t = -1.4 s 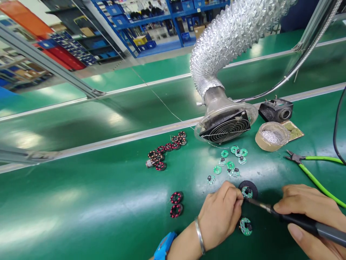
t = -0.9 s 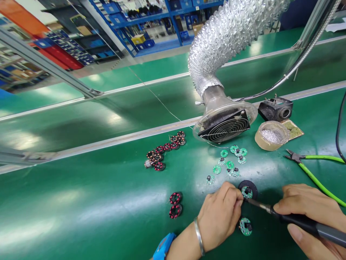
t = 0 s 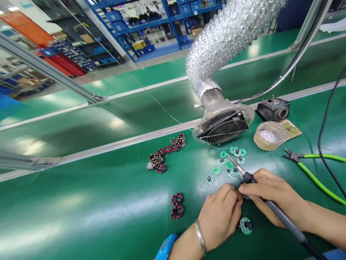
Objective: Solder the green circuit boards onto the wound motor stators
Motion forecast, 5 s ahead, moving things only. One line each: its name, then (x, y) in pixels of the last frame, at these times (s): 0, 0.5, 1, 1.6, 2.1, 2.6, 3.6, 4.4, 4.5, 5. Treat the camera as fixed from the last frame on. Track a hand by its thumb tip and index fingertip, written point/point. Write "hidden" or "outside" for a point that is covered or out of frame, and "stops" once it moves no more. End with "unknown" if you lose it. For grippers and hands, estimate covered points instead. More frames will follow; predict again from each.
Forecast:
soldering iron: (269, 201) (271, 204) (272, 209) (298, 210) (293, 214) (293, 215) (272, 202) (272, 209) (271, 208) (297, 211)
left hand: (236, 202)/(242, 203) (242, 200)/(243, 207) (244, 199)/(240, 204) (240, 200)/(242, 206) (239, 201)/(242, 206) (239, 198)/(241, 205) (247, 200)/(247, 187) (242, 198)/(241, 202) (240, 197)/(241, 203) (236, 200)/(240, 206)
right hand: (255, 194)/(242, 192) (253, 193)/(242, 191) (257, 198)/(242, 198) (284, 212)/(266, 198) (282, 211)/(269, 210) (284, 210)/(272, 211) (253, 193)/(244, 188) (257, 200)/(244, 200) (256, 199)/(243, 199) (284, 212)/(265, 197)

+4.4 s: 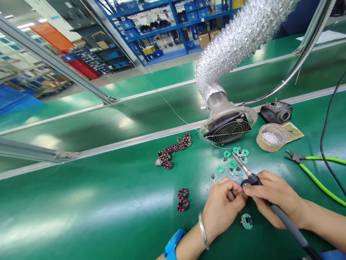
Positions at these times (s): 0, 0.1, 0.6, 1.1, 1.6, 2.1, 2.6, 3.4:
soldering iron: (271, 204) (271, 204) (294, 205) (291, 207) (291, 207) (277, 198) (279, 193) (273, 197)
green circuit board on stator: (246, 187) (246, 187) (248, 189) (248, 189) (248, 189) (248, 189) (253, 189) (246, 188)
left hand: (243, 195)/(243, 199) (242, 194)/(242, 200) (238, 197)/(242, 203) (238, 198)/(241, 202) (239, 196)/(241, 202) (238, 196)/(241, 201) (245, 192)/(248, 193) (246, 198)/(252, 193)
right hand: (258, 197)/(245, 196) (257, 196)/(245, 195) (282, 207)/(264, 191) (279, 208)/(268, 205) (280, 208)/(269, 205) (260, 192)/(249, 184) (259, 192)/(252, 185) (254, 191)/(246, 184)

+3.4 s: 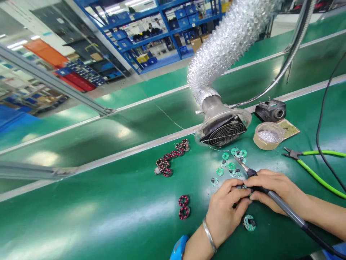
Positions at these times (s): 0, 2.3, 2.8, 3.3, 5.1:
soldering iron: (273, 196) (269, 189) (269, 186) (270, 192) (269, 187)
green circuit board on stator: (247, 188) hidden hidden (238, 215) hidden
right hand: (254, 191)/(245, 185) (255, 188)/(245, 181) (251, 187)/(243, 179) (256, 187)/(246, 183) (258, 191)/(250, 183)

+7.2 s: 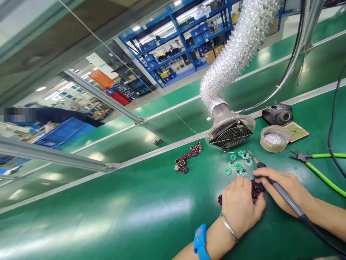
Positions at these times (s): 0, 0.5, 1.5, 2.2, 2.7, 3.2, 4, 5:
soldering iron: (278, 188) (280, 191) (272, 193) (271, 182) (280, 189) (277, 194) (290, 186) (274, 194)
round green circuit board: (228, 171) (228, 171) (228, 171) (242, 177) (255, 183) (251, 186) (263, 178) (257, 192)
left hand: (259, 193)/(252, 189) (255, 197)/(258, 196) (247, 195)/(256, 201) unknown
right hand: (264, 179)/(253, 174) (266, 184)/(258, 182) (262, 192)/(250, 185) (254, 189)/(250, 172) (263, 187)/(254, 176) (259, 191)/(252, 180) (268, 183)/(260, 174) (262, 192)/(249, 186)

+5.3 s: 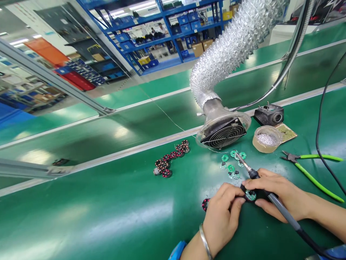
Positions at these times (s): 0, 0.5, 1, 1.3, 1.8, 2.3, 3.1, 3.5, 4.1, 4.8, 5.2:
soldering iron: (272, 198) (279, 210) (296, 218) (293, 227) (290, 225) (293, 221) (272, 203) (271, 208) (291, 206) (285, 212) (290, 199)
right hand: (260, 198)/(247, 189) (261, 200)/(249, 199) (287, 215)/(271, 198) (284, 225)/(271, 219) (282, 222)/(271, 220) (293, 223)/(277, 217) (256, 194)/(243, 191) (258, 198)/(244, 197) (279, 205)/(263, 197) (279, 208)/(263, 210) (288, 203)/(274, 194)

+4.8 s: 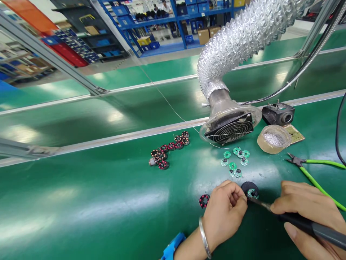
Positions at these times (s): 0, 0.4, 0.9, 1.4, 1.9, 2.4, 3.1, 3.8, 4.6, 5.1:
soldering iron: (300, 222) (304, 208) (282, 205) (279, 209) (278, 213) (304, 211) (303, 211) (278, 210) (277, 207) (281, 202)
round green circuit board: (252, 194) (253, 195) (252, 195) (252, 196) (252, 195) (251, 195) (251, 195) (254, 196) (250, 197) (261, 224)
left hand: (239, 201)/(244, 206) (239, 201)/(244, 205) (252, 205)/(251, 194) (249, 201)/(248, 204) (240, 199)/(242, 205) (239, 201)/(243, 206) (240, 200)/(243, 206) (244, 201)/(246, 197) (244, 202)/(252, 198) (263, 233)/(262, 230)
right hand: (291, 216)/(275, 217) (301, 212)/(285, 201) (263, 193)/(254, 190) (261, 198)/(250, 195) (262, 202)/(249, 197) (290, 209)/(282, 213) (289, 210)/(280, 213) (262, 199)/(250, 195) (256, 199)/(250, 193) (263, 190)/(252, 184)

